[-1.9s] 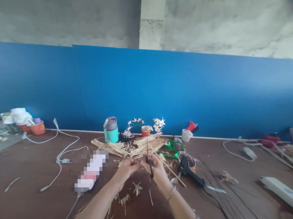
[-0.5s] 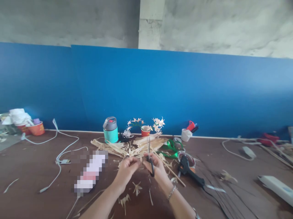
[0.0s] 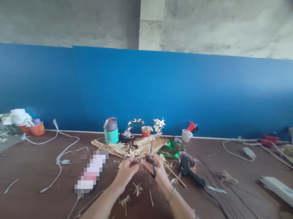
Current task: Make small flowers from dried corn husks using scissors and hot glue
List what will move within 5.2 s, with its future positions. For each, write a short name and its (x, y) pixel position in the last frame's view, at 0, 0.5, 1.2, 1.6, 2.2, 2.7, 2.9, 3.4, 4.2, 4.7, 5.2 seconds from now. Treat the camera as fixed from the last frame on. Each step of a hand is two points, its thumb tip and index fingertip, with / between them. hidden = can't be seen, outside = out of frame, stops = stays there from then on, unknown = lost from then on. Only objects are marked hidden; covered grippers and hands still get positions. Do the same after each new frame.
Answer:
black-handled scissors: (151, 160) (153, 160) (142, 168) (142, 168) (141, 168) (141, 168) (141, 168) (142, 169) (142, 170) (142, 170) (145, 165)
small corn husk flower: (141, 161) (143, 162) (136, 158) stops
left hand: (142, 163)/(140, 168) (143, 162)/(140, 166) (135, 156)/(135, 161) (136, 156)/(135, 160) (136, 157)/(134, 160) (135, 156)/(135, 159) (135, 156)/(136, 158) (134, 156)/(134, 159) stops
right hand: (143, 163)/(145, 156) (145, 162)/(147, 155) (135, 172)/(137, 168) (135, 174)/(136, 170) (134, 173)/(136, 171) (134, 172)/(136, 170) (134, 173)/(137, 171) (134, 172)/(137, 171) (134, 173)/(137, 173) (134, 173)/(137, 175) (144, 169)/(144, 164)

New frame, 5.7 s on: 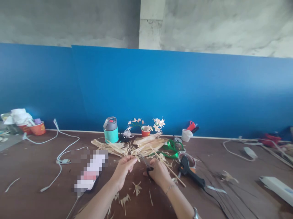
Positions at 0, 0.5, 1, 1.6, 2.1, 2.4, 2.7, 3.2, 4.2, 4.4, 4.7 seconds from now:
black-handled scissors: (147, 166) (148, 172) stops
small corn husk flower: (138, 159) (140, 162) (135, 158) (143, 157) (143, 158) (143, 160) (143, 160) (143, 159) (143, 170) (144, 176) (144, 180)
left hand: (138, 158)/(138, 162) (141, 162)/(141, 166) (135, 157)/(136, 163) (142, 162)/(142, 169) (143, 164)/(143, 172) (142, 166)/(141, 174) (142, 165)/(141, 174) (142, 164)/(142, 171) (146, 174)/(142, 175) (146, 182)/(143, 181) (145, 185)/(143, 183)
right hand: (147, 174)/(150, 166) (140, 165)/(141, 163) (144, 166)/(141, 165) (144, 161)/(144, 167) (144, 163)/(144, 171) (143, 164)/(143, 172) (143, 164)/(143, 172) (143, 164)/(143, 169) (144, 174)/(145, 171) (144, 182)/(145, 176) (144, 184)/(144, 179)

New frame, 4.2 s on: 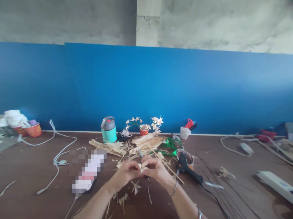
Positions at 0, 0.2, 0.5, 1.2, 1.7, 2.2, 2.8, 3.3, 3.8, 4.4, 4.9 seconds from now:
black hot glue gun: (187, 168) (187, 168) (187, 168) (187, 168) (187, 168) (183, 164) (156, 159) (153, 163) (154, 163) (150, 165) (153, 167)
small corn husk flower: (141, 168) (142, 174) (143, 178) (141, 166) (132, 152) (135, 152) (135, 155) (139, 159) (143, 164) (143, 164) (141, 159)
left hand: (144, 173)/(140, 174) (144, 180)/(141, 180) (144, 183)/(141, 182) (144, 172)/(143, 172) (135, 158)/(133, 161) (137, 158)/(136, 158) (137, 157)/(135, 160) (140, 160)/(138, 163) (146, 168)/(145, 168) (143, 167)/(146, 169) (141, 163)/(142, 166)
right hand: (142, 173)/(143, 170) (142, 181)/(143, 175) (142, 183)/(143, 178) (141, 175)/(139, 165) (142, 165)/(140, 172) (191, 170)/(188, 161) (157, 160)/(157, 161) (148, 163)/(149, 165) (148, 162)/(148, 162) (148, 167)/(147, 168) (148, 166)/(148, 166)

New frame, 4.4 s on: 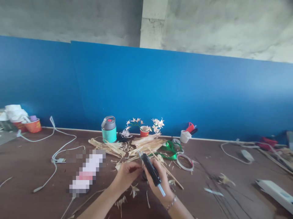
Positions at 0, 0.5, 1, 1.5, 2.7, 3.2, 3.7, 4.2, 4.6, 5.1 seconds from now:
black hot glue gun: (151, 168) (154, 171) (148, 171) (147, 171) (147, 170) (147, 170) (147, 170) (147, 170) (148, 169) (155, 160)
small corn husk flower: (142, 167) (141, 161) (135, 156) (135, 157) (136, 157) (136, 157) (136, 157) (136, 157) (136, 158) (140, 159)
left hand: (142, 170)/(145, 171) (140, 165)/(141, 168) (136, 158)/(136, 161) (137, 158)/(138, 165) (138, 158)/(138, 166) (138, 159)/(138, 166) (138, 159)/(138, 166) (138, 159)/(138, 166) (137, 158)/(138, 166) (138, 162)/(139, 166)
right hand: (147, 170)/(146, 170) (147, 168)/(147, 168) (147, 173)/(147, 175) (148, 173)/(148, 175) (148, 173)/(148, 175) (148, 173)/(147, 175) (149, 174)/(146, 175) (149, 174)/(147, 175) (149, 173)/(146, 172) (150, 162)/(150, 166)

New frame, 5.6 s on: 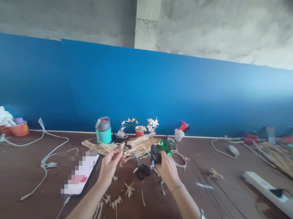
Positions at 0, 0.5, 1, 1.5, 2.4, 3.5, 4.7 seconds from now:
black hot glue gun: (155, 155) (168, 158) (173, 158) (178, 165) stops
small corn husk flower: (123, 148) (127, 149) (127, 149) (128, 152) (128, 155) stops
short corn husk strip: (136, 170) (136, 170) (136, 170) (134, 164) (131, 156) stops
left hand: (124, 153)/(124, 155) (127, 154)/(127, 157) (127, 155)/(127, 157) (128, 156)/(128, 159) (130, 157)/(130, 162) (131, 157)/(130, 163) (132, 158)/(130, 166)
right hand: (156, 163)/(155, 157) (175, 167)/(170, 156) (174, 164)/(170, 159) (139, 169)/(135, 170) (135, 155)/(131, 154) stops

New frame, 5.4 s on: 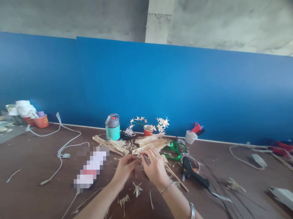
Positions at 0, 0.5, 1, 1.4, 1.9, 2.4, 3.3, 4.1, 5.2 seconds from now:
left hand: (141, 159)/(140, 161) (140, 157)/(140, 161) (140, 156)/(139, 158) (139, 156)/(140, 159) (137, 156)/(138, 156) (137, 156)/(138, 159) (141, 159)/(139, 162) (139, 158)/(137, 158) (135, 158)/(136, 160)
right hand: (144, 155)/(141, 155) (143, 156)/(140, 157) (143, 156)/(140, 157) (143, 156)/(140, 154) (143, 161)/(140, 156) (142, 160)/(140, 158) (142, 158)/(140, 160) (142, 159)/(139, 161) (140, 163)/(135, 161)

